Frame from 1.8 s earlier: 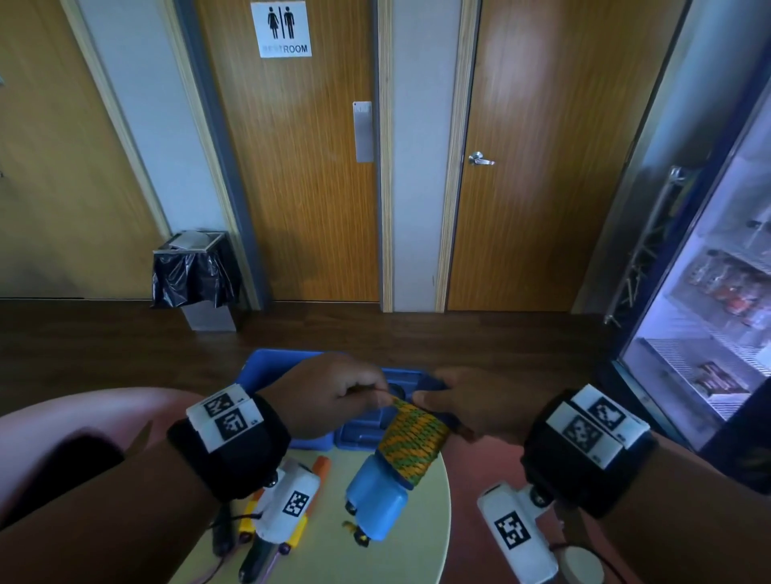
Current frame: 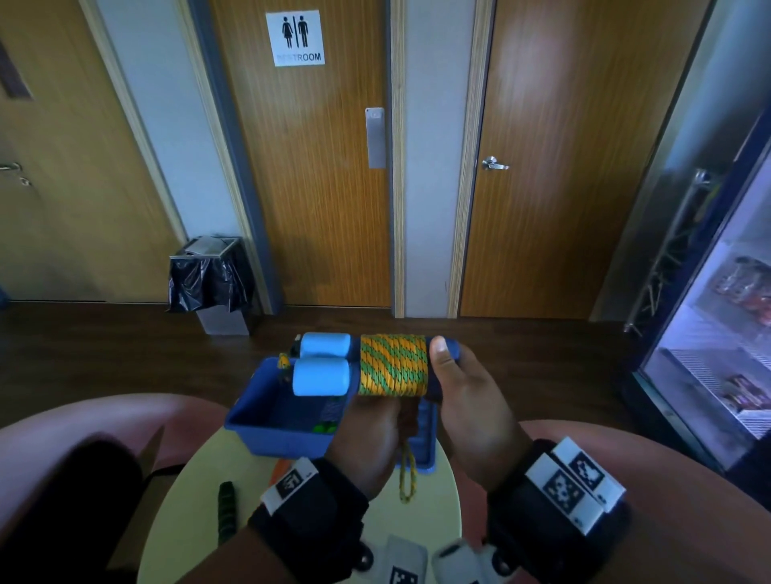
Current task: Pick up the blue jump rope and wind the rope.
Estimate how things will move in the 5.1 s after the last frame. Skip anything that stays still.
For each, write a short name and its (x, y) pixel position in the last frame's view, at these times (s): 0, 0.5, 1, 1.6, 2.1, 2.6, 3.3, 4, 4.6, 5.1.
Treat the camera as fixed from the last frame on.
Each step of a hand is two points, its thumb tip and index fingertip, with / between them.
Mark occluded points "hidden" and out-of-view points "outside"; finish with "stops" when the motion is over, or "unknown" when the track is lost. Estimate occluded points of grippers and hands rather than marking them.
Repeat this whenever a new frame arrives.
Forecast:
blue-handled jump rope with yellow-green cord: (376, 365) (413, 360) (392, 431) (356, 421) (251, 412) (192, 399) (176, 422) (152, 438) (221, 429) (351, 433)
right hand: (448, 341)/(414, 352) (461, 332)/(457, 343) (414, 398)/(418, 392) (412, 373)/(397, 406) (299, 387)/(310, 407) (226, 397)/(229, 414) (165, 393)/(181, 407) (163, 387)/(177, 395) (232, 391)/(244, 406) (392, 365)/(370, 392)

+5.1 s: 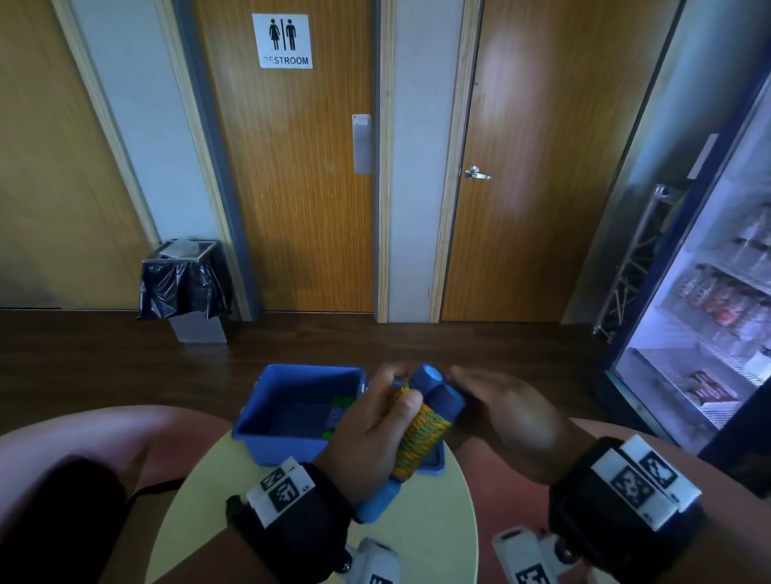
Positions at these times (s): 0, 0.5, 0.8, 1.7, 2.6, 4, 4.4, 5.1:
blue-handled jump rope with yellow-green cord: (416, 434) (452, 404) (423, 407) (256, 329) (221, 387) (256, 363) (279, 379) (401, 400)
left hand: (417, 393)/(426, 384) (469, 423)/(450, 375) (450, 432)/(445, 405) (255, 352)/(262, 307) (212, 333)/(216, 333) (244, 344)/(233, 366) (267, 354)/(265, 383) (390, 351)/(394, 338)
right hand: (448, 366)/(425, 393) (472, 396)/(443, 375) (455, 360)/(410, 396) (214, 379)/(252, 314) (191, 406)/(222, 345) (244, 392)/(267, 351) (269, 411)/(290, 375) (394, 412)/(376, 390)

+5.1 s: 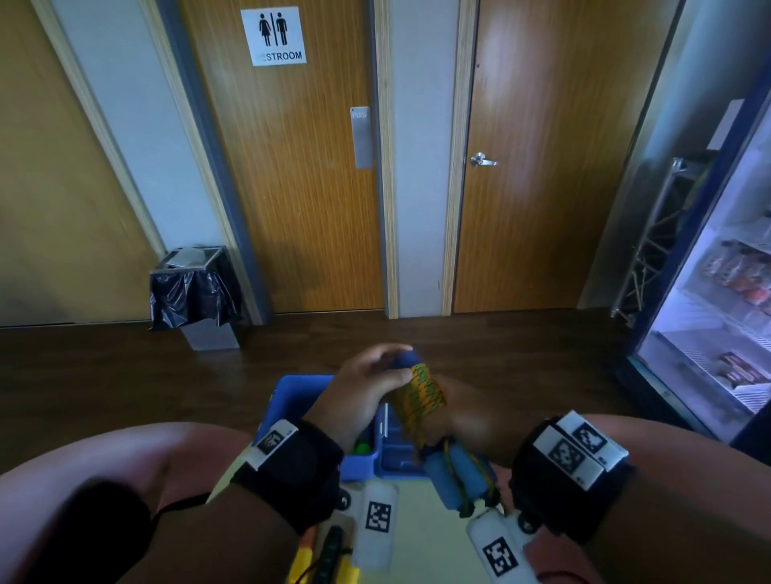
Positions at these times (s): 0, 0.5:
blue-handled jump rope with yellow-green cord: (430, 424) (461, 418)
left hand: (414, 370)/(416, 354) (431, 343)/(412, 381)
right hand: (425, 440)/(402, 415) (485, 406)/(462, 435)

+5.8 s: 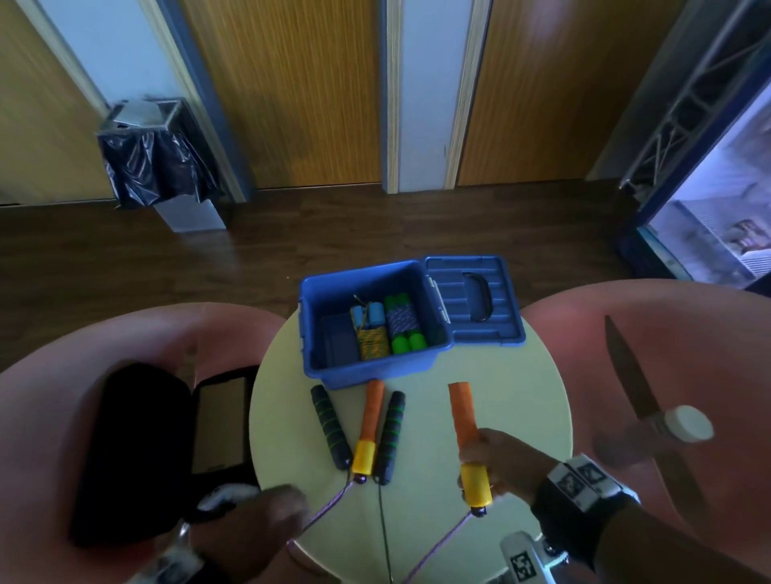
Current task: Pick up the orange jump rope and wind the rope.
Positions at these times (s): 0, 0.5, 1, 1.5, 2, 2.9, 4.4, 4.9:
orange-handled jump rope with pink cord: hidden (533, 338) (556, 429) (464, 502) (518, 378) (455, 384) hidden (533, 266)

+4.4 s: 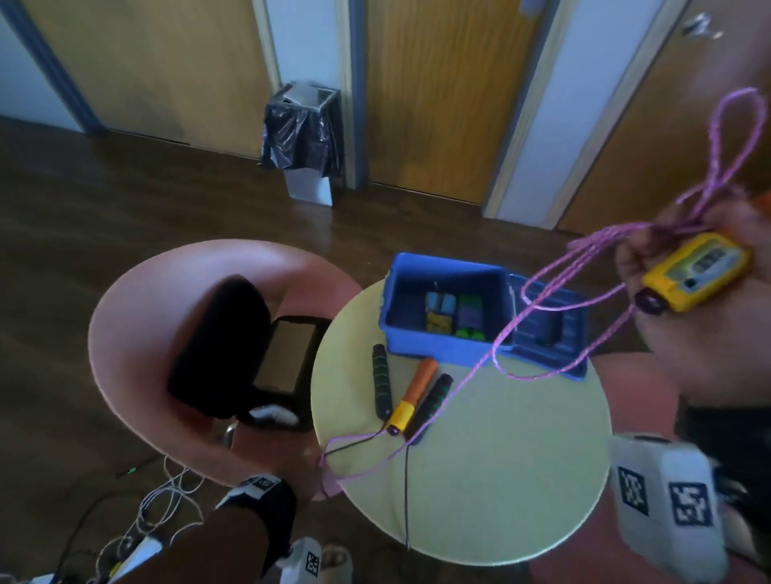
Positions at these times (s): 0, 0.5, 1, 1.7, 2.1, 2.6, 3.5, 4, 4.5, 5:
orange-handled jump rope with pink cord: hidden (621, 282) (591, 291) (611, 326) (584, 330) (575, 327) (598, 388) (702, 424) (692, 436) (628, 438)
black and green-handled jump rope: (382, 380) (382, 380) (382, 380) (375, 369) (370, 364) (372, 378) (392, 386) (424, 398) (479, 412) (399, 412)

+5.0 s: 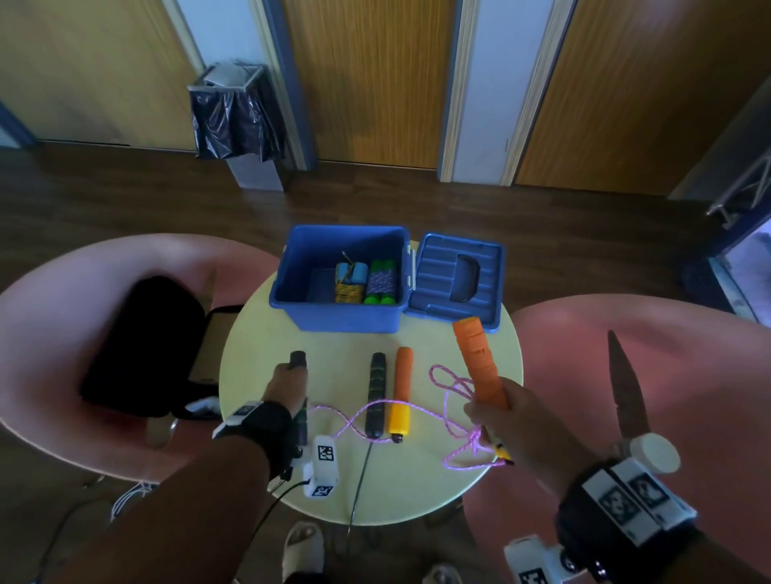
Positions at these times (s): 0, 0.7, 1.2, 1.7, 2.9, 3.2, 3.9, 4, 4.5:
orange-handled jump rope with pink cord: (484, 382) (418, 363) (452, 401) (516, 474) (481, 485) (459, 475) (315, 449) (308, 461) (373, 509)
black and green-handled jump rope: (298, 388) (316, 378) (328, 373) (355, 365) (340, 382) (333, 373) stops
left hand: (303, 367)/(301, 378) (317, 372)/(333, 345) (336, 375)/(343, 333) (364, 370)/(353, 328) (349, 421)/(338, 373) (344, 428)/(333, 374) (311, 410)/(313, 438) (298, 416)/(300, 444) (298, 454)/(302, 466)
right hand: (467, 408)/(476, 410) (406, 376)/(421, 377) (434, 406)/(448, 417) (494, 480)/(497, 485) (467, 497)/(472, 505) (444, 483)/(454, 493) (287, 459)/(302, 473) (301, 479)/(309, 498) (371, 535)/(403, 551)

